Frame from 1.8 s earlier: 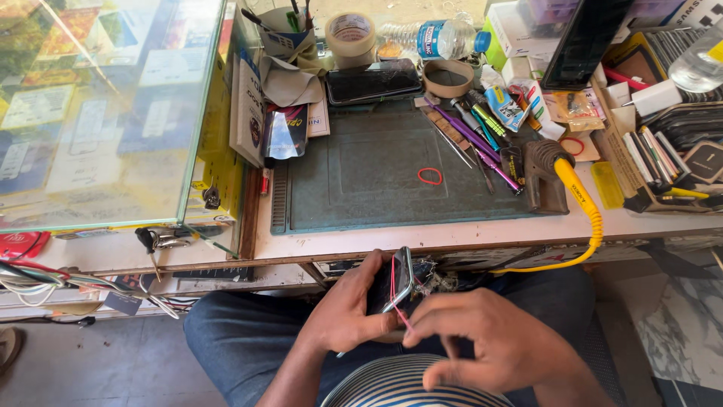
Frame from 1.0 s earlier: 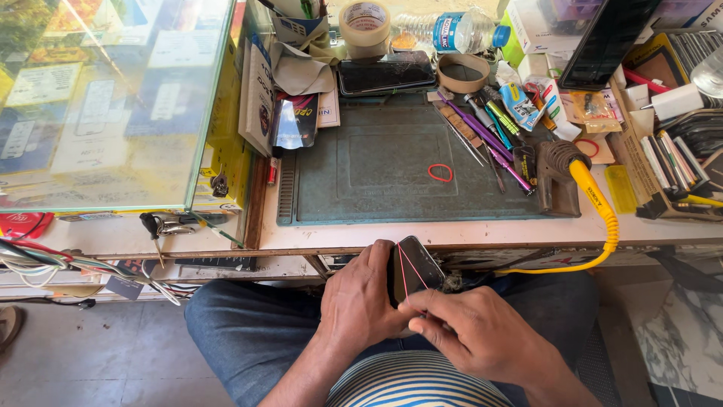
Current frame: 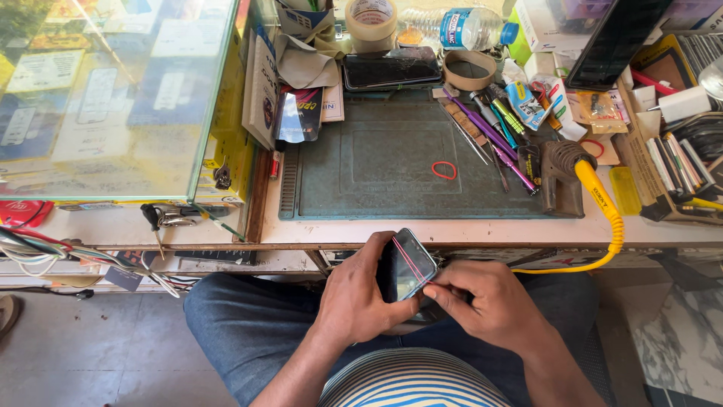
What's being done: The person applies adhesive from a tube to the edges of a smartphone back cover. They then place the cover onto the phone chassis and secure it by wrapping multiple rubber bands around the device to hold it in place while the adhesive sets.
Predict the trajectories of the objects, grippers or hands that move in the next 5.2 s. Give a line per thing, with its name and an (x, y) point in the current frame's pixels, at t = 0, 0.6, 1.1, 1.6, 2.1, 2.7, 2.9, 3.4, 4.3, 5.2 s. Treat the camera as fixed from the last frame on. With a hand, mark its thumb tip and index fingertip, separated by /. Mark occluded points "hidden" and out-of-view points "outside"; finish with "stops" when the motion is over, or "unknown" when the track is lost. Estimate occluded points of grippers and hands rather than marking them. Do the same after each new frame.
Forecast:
black smartphone: (398, 275) (388, 290) (393, 295) (407, 305) (404, 296) (397, 279) (399, 280) (398, 281) (422, 307) (420, 311)
red rubber band: (410, 260) (414, 274) (438, 288) (437, 298) (424, 286) (414, 266) (414, 266) (415, 265) (446, 304) (434, 285)
left hand: (413, 301)/(392, 236) (410, 320)/(417, 245) (411, 337)/(420, 251) (410, 345)/(419, 258) (407, 332)/(404, 249) (403, 313)/(384, 235) (403, 313)/(384, 236) (405, 310)/(385, 236) (421, 339)/(422, 265) (424, 288)/(413, 293)
right hand: (429, 295)/(436, 291) (447, 269)/(455, 259) (587, 254)/(550, 280) (518, 251)/(441, 234) (439, 321)/(433, 301) (434, 298)/(441, 289) (434, 298)/(443, 287) (432, 299)/(441, 288) (462, 264)/(446, 265) (434, 299)/(426, 265)

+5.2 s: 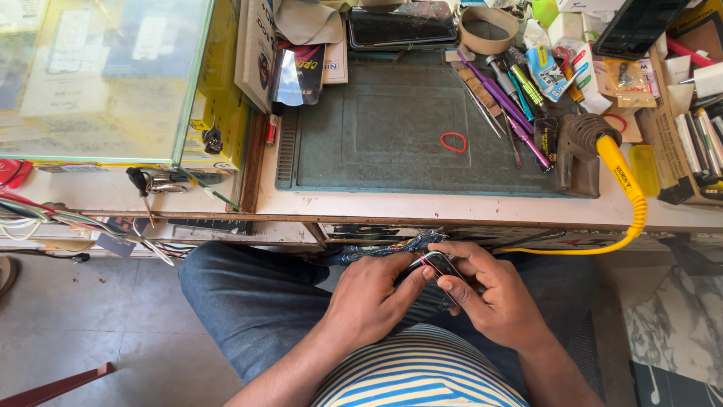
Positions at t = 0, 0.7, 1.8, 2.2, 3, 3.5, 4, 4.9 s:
black smartphone: (425, 294) (425, 298) (433, 364) (423, 255) hidden hidden hidden hidden
red rubber band: (441, 267) (438, 270) (477, 326) (472, 221) hidden hidden hidden hidden
left hand: (430, 271)/(418, 275) (425, 269)/(424, 252) (445, 325)/(436, 302) (444, 200)/(434, 175) unknown
right hand: (440, 281)/(432, 245) (443, 282)/(435, 247) (479, 301)/(459, 276) (477, 189)/(463, 182) unknown

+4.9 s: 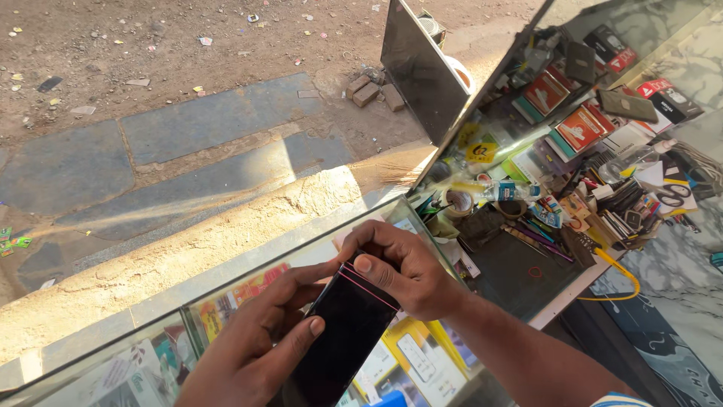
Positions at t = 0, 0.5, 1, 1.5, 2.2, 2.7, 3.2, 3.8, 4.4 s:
black smartphone: (339, 341) (298, 321) (316, 328) (351, 345) (459, 355) (486, 374) (509, 379) (557, 354) (592, 301)
red rubber band: (368, 287) (320, 277) (340, 290) (375, 310) (474, 295) (495, 313) (516, 319) (562, 302) (584, 260)
left hand: (317, 327)/(336, 274) (270, 318)/(287, 264) (294, 319)/(315, 272) (325, 339)/(349, 286) (440, 340)/(434, 284) (467, 359)/(459, 315) (491, 366)/(478, 316) (547, 337)/(536, 291) (587, 294)/(565, 255)
right hand: (360, 263)/(348, 260) (308, 252)/(299, 253) (330, 264)/(321, 263) (367, 285)/(358, 282) (508, 318)/(508, 292) (523, 343)/(522, 332) (543, 348)/(551, 332) (582, 325)/(586, 313) (597, 272)/(597, 257)

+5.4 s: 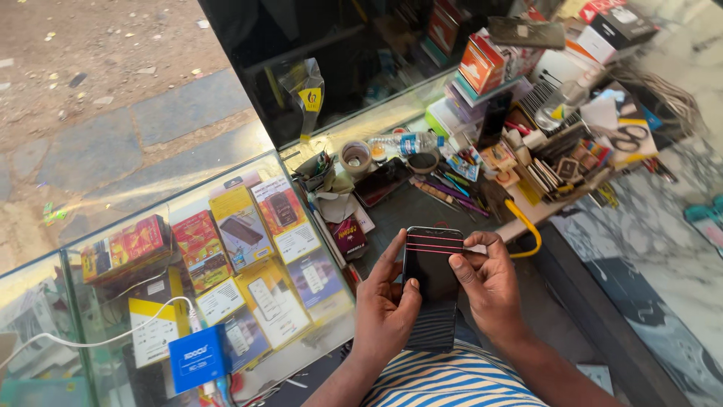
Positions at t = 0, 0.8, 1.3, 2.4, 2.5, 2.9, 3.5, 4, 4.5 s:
black smartphone: (432, 289) (433, 253) (429, 273) (469, 325) (467, 324) (458, 323) (458, 322) stops
red rubber band: (435, 243) (423, 226) (421, 250) (461, 297) (459, 296) (449, 297) (448, 296) (447, 291) (445, 290)
left hand: (414, 284)/(401, 229) (420, 250)/(401, 232) (419, 274)/(404, 257) (461, 328)/(443, 305) (459, 327)/(443, 305) (450, 326)/(432, 305) (449, 325)/(433, 307) (449, 321)/(432, 303) (448, 319)/(431, 302)
right hand: (455, 259)/(464, 243) (441, 231)/(442, 221) (440, 255)/(439, 246) (478, 304)/(476, 288) (476, 303)/(475, 287) (467, 302)/(465, 286) (468, 300)/(468, 292) (468, 297)/(465, 285) (466, 298)/(463, 284)

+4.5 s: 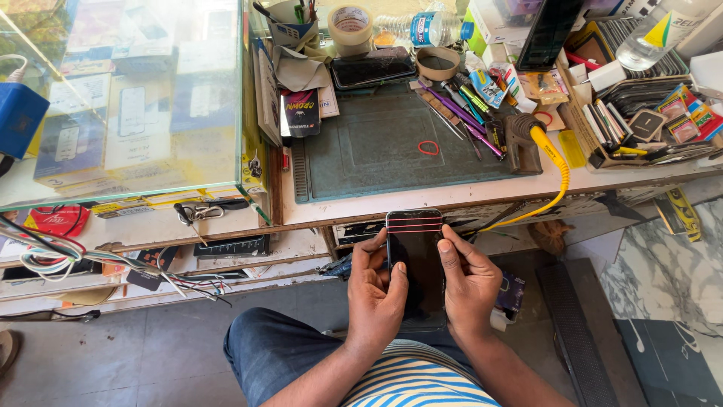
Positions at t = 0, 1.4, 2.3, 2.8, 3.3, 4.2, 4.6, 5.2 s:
black smartphone: (417, 270) (368, 296) (365, 289) (364, 286) (359, 278) (385, 280) (377, 291) (374, 289)
red rubber band: (415, 225) (372, 340) (373, 331) (369, 326) (357, 321) (362, 328) (364, 331) (367, 332)
red rubber band: (428, 148) (428, 148) (392, 244) (409, 263) (383, 274) (385, 286) (398, 279) (399, 264)
left hand: (402, 265)/(388, 232) (346, 265)/(388, 252) (360, 267)/(392, 256) (372, 274)/(391, 272) (372, 272)/(373, 250) (388, 299)/(386, 275) (393, 288)/(406, 268) (387, 278)/(401, 262)
right hand: (443, 248)/(445, 230) (439, 157)/(438, 141) (401, 245)/(400, 241) (445, 228)/(435, 222) (415, 282)/(439, 279) (394, 340)/(401, 311) (433, 300)/(447, 295) (461, 236)/(458, 262)

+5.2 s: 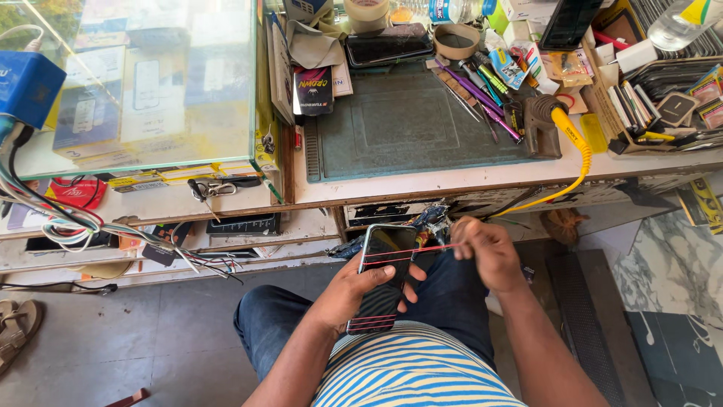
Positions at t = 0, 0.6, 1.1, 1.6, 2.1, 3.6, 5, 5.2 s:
black smartphone: (380, 279) (404, 277) (397, 269) (383, 284) (384, 287) stops
red rubber band: (371, 323) hidden hidden (370, 330) (379, 332) stops
red rubber band: (407, 253) (447, 249) (407, 265) (394, 255) stops
left hand: (393, 269)/(409, 252) (415, 295)/(424, 251) (394, 287)/(404, 242) (389, 277)/(411, 263) (368, 253)/(416, 256) (360, 242)/(420, 253) (362, 252)/(420, 262) (363, 245)/(421, 260)
right hand: (473, 226)/(469, 253) (524, 209)/(440, 214) (415, 306)/(420, 291) (423, 252)/(430, 241) (423, 249)/(415, 229) (424, 252)/(412, 233) (419, 273)/(414, 233) (422, 267)/(414, 232)

